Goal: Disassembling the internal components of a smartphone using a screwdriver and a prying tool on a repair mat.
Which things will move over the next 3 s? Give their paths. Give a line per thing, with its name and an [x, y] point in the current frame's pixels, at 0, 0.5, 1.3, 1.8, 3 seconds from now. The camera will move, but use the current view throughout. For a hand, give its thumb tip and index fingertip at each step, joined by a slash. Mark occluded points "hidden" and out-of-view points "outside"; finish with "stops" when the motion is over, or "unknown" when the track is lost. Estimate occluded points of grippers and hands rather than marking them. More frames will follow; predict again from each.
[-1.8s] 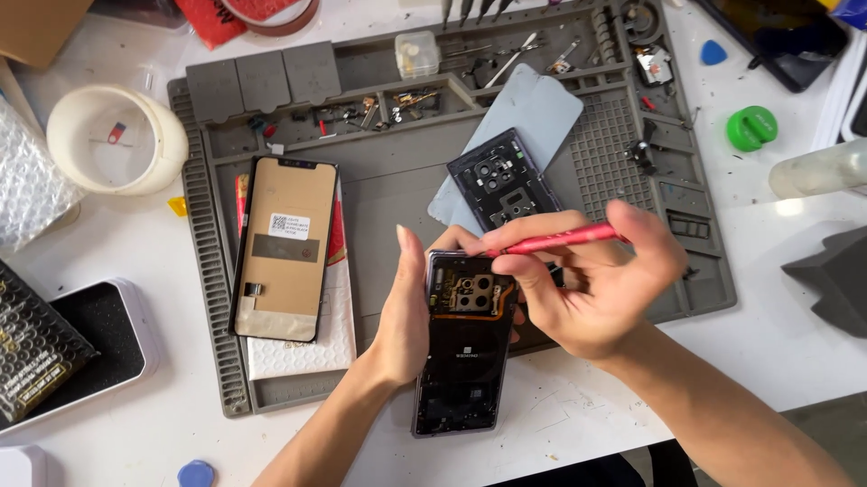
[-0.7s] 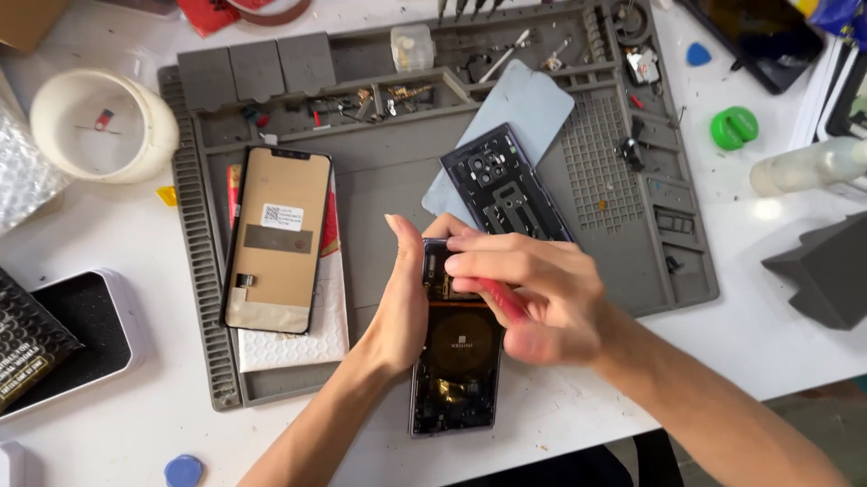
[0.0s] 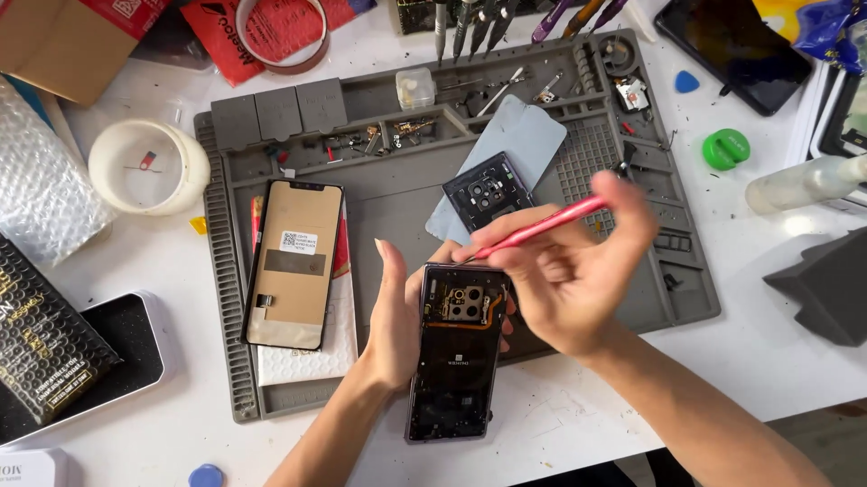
opened black smartphone: [458, 353] [448, 347] [449, 356] [448, 356] [461, 331]
red precision screwdriver: [539, 227] [510, 252] [487, 239] [489, 198] [616, 239]
left hand: [381, 238]/[484, 269] [423, 239]/[472, 281] [415, 244]/[496, 288] [416, 244]/[505, 287] [423, 240]/[506, 256]
right hand: [498, 256]/[582, 190] [487, 263]/[549, 228] [453, 254]/[484, 233] [461, 238]/[516, 147] [585, 255]/[654, 184]

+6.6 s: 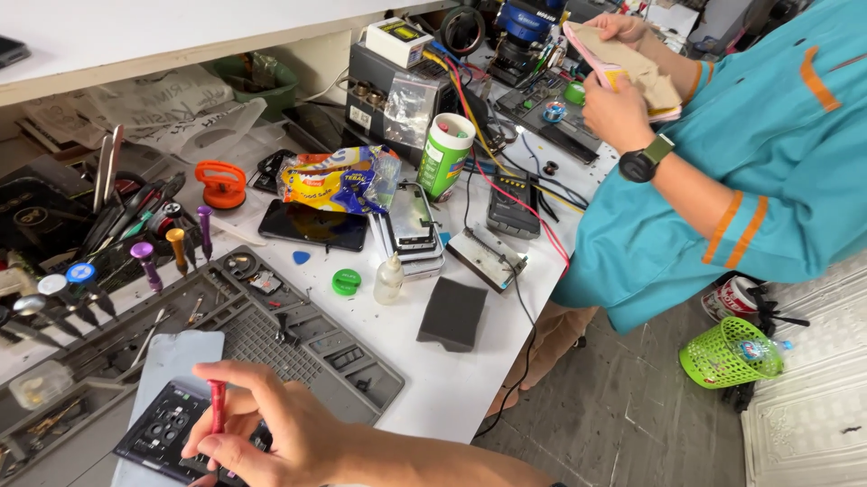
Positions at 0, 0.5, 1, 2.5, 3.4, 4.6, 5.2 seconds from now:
red precision screwdriver: [217, 413] [235, 382] [209, 413] [194, 470] [197, 445] [204, 423] [243, 386]
right hand: [208, 444]/[198, 369] [236, 389]/[229, 341] [216, 428]/[207, 365] outside/[182, 465] [188, 471]/[205, 376] [182, 448]/[194, 365] [238, 411]/[220, 354]

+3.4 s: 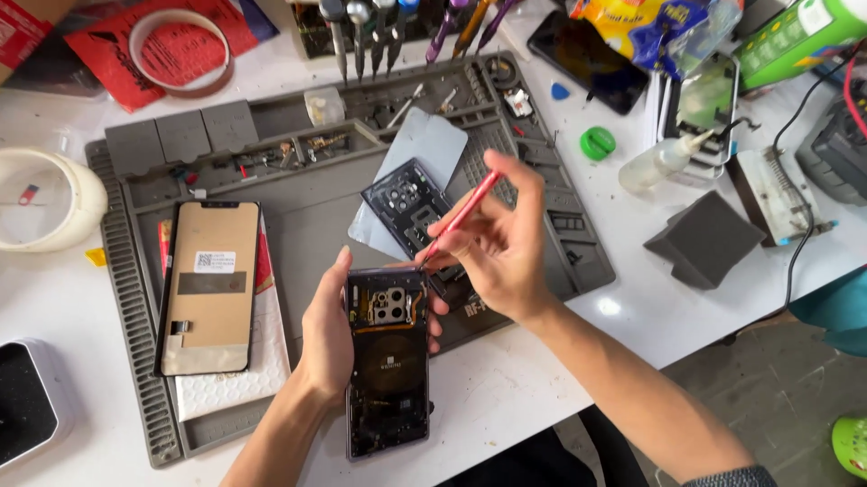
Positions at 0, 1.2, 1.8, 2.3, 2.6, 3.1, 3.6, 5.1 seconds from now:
opened black smartphone: [389, 361] [392, 357] [389, 355] [388, 352] [390, 354] [390, 351] [389, 342] [385, 342]
red precision screwdriver: [458, 219] [453, 203] [510, 187] [447, 273] [427, 277] [451, 245] [462, 213] [381, 296]
left hand: [348, 251]/[428, 271] [356, 248]/[436, 278] [350, 245]/[442, 268] [347, 245]/[438, 270] [348, 244]/[438, 268] [342, 244]/[434, 263] [346, 240]/[434, 259] [313, 255]/[397, 244]
right hand: [444, 237]/[487, 157] [436, 214]/[460, 144] [497, 208]/[502, 142] [421, 261]/[413, 270] [413, 267]/[408, 270] [430, 237]/[432, 233] [436, 215]/[437, 216] [371, 303]/[377, 302]

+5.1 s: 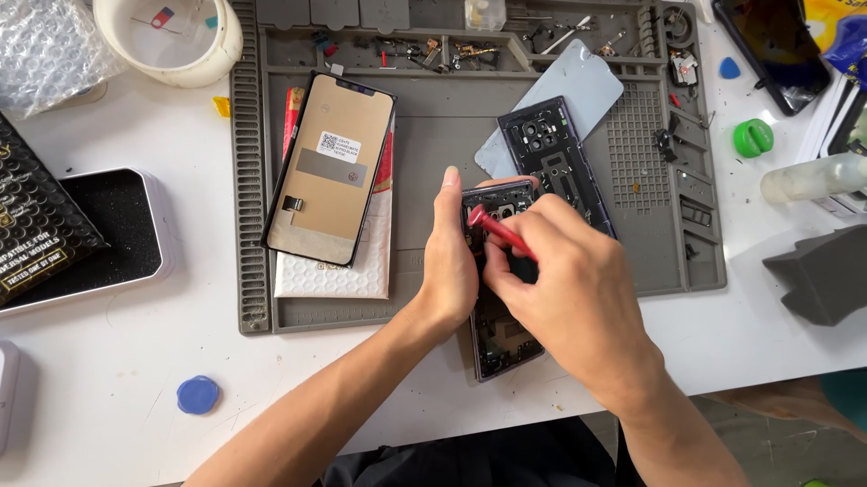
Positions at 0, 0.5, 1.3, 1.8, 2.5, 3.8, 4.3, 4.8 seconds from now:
opened black smartphone: [497, 287] [501, 276] [512, 273] [511, 273] [517, 275] [511, 295] stops
red precision screwdriver: [512, 238] [550, 241] [623, 142] [703, 100] [639, 206] [610, 134] [631, 191] [608, 198]
left hand: [452, 175]/[535, 189] [453, 169]/[537, 185] [468, 165]/[555, 186] [471, 166]/[558, 187] [478, 169]/[555, 198] [494, 183]/[561, 224] [491, 179]/[560, 224] [487, 183]/[557, 233]
right hand: [497, 242]/[506, 244] [545, 225]/[547, 223] [639, 157]/[600, 133] [669, 116]/[836, 29] [609, 227]/[629, 206] [606, 142]/[642, 69] [585, 223]/[633, 184] [575, 202]/[568, 193]

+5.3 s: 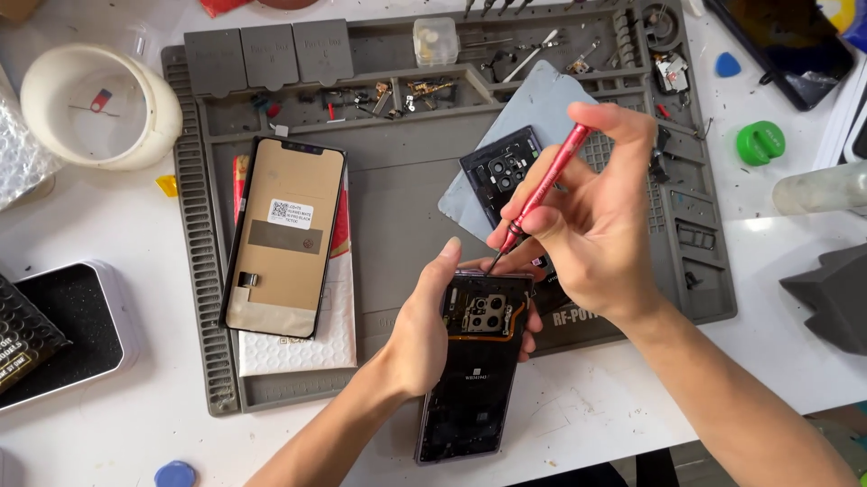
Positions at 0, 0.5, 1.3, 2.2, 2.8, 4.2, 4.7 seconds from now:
red precision screwdriver: [540, 192] [591, 261] [537, 247] [521, 356] [534, 196] [568, 285] [567, 249]
left hand: [455, 241]/[539, 281] [449, 237]/[527, 284] [445, 239]/[526, 282] [452, 239]/[522, 278] [459, 248]/[536, 288] [444, 244]/[520, 276] [455, 247]/[522, 290]
right hand: [520, 209]/[572, 126] [553, 283]/[648, 267] [506, 244]/[535, 246] [538, 393]/[494, 306] [508, 221]/[576, 149] [491, 304]/[515, 275] [502, 289]/[519, 294]

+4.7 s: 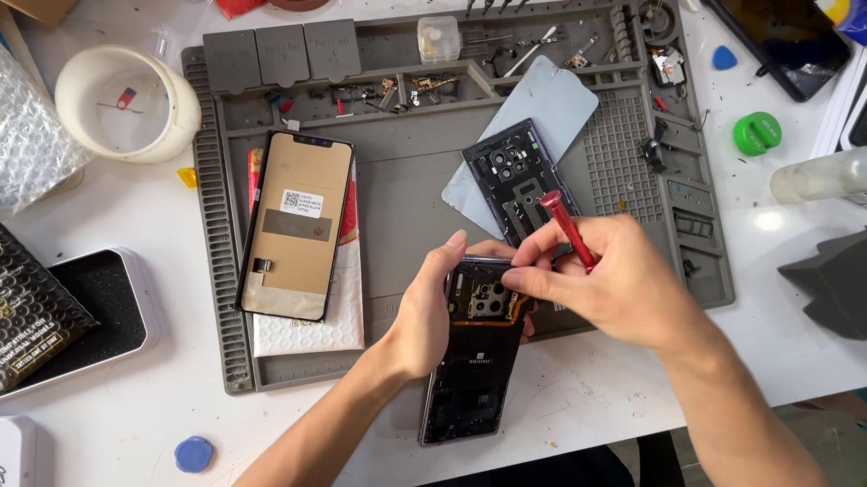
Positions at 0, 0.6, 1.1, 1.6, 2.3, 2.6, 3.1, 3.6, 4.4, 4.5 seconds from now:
red precision screwdriver: [573, 237] [574, 240] [582, 243] [686, 237] [555, 295] [561, 257] [517, 181] [547, 173] [575, 298] [583, 299]
left hand: [466, 234]/[529, 276] [464, 236]/[527, 274] [467, 235]/[528, 277] [448, 219]/[536, 274] [457, 227]/[513, 292] [461, 234]/[527, 296] [464, 229]/[537, 279] [461, 229]/[532, 275] [452, 229]/[522, 272] [451, 230]/[524, 273]
right hand: [510, 276]/[526, 280] [511, 278]/[526, 282] [510, 281]/[527, 284] [587, 261]/[625, 241] [496, 294]/[500, 305] [510, 255]/[539, 249] [485, 205]/[517, 181] [534, 194]/[560, 170] [505, 305]/[519, 257] [496, 310]/[521, 263]

